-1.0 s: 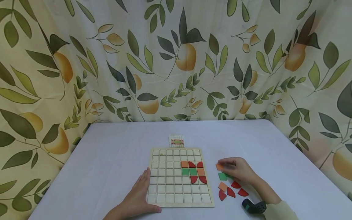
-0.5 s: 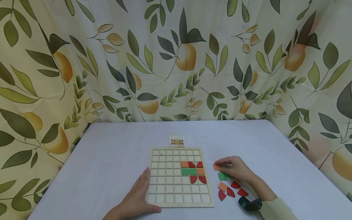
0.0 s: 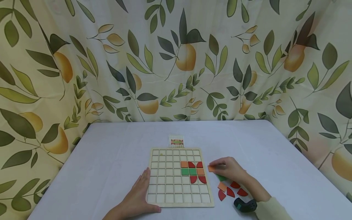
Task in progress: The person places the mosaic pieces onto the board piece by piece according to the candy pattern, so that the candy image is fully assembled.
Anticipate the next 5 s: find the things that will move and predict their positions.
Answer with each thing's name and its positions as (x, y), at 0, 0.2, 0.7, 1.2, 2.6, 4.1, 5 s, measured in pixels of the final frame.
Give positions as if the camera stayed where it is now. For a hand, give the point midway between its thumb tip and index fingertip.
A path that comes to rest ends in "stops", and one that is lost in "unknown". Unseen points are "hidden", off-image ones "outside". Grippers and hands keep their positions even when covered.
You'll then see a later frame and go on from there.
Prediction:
orange square tile: (212, 168) (210, 169) (210, 169) (203, 171) (191, 176) (186, 179) (186, 179)
right hand: (217, 167) (216, 168) (215, 169) (209, 170) (196, 176) (191, 179) (192, 178)

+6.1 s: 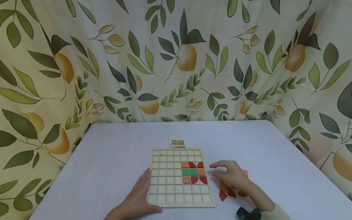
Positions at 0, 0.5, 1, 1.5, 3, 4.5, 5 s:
orange square tile: (245, 173) (245, 173) (245, 173) (245, 173) (244, 173) (219, 164) (211, 162)
right hand: (216, 171) (225, 169) (233, 168) (240, 169) (249, 172) (225, 162) (216, 161)

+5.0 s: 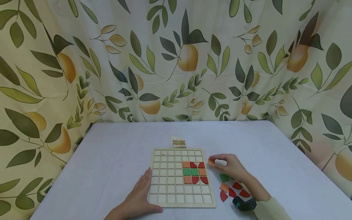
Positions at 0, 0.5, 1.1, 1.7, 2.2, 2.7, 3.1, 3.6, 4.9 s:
orange square tile: (212, 162) (203, 161) (196, 162) (188, 163) (183, 163) (180, 164) stops
right hand: (217, 161) (209, 160) (200, 161) (194, 161) (188, 162) (185, 164) (184, 164) (184, 164) (192, 163)

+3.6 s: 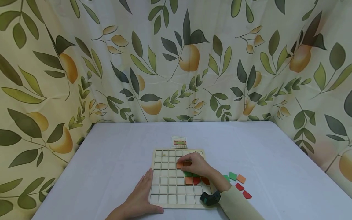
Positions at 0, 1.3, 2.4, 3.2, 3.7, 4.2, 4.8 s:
right hand: (185, 165) (193, 163) (216, 164) (232, 172) (238, 175) (237, 175) (235, 174)

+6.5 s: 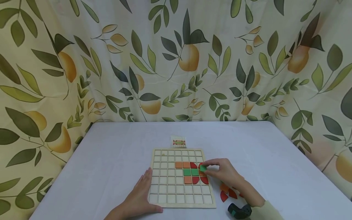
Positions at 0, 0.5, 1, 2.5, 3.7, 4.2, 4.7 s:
green square tile: (203, 168) (197, 167) (191, 167) (180, 170) stops
right hand: (207, 168) (202, 167) (196, 166) (184, 170) stops

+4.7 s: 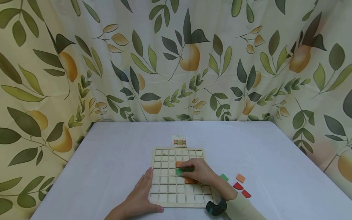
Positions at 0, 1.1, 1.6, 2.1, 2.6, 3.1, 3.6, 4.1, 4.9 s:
right hand: (186, 171) (207, 169) (220, 170) (230, 172) (238, 174) (243, 177) stops

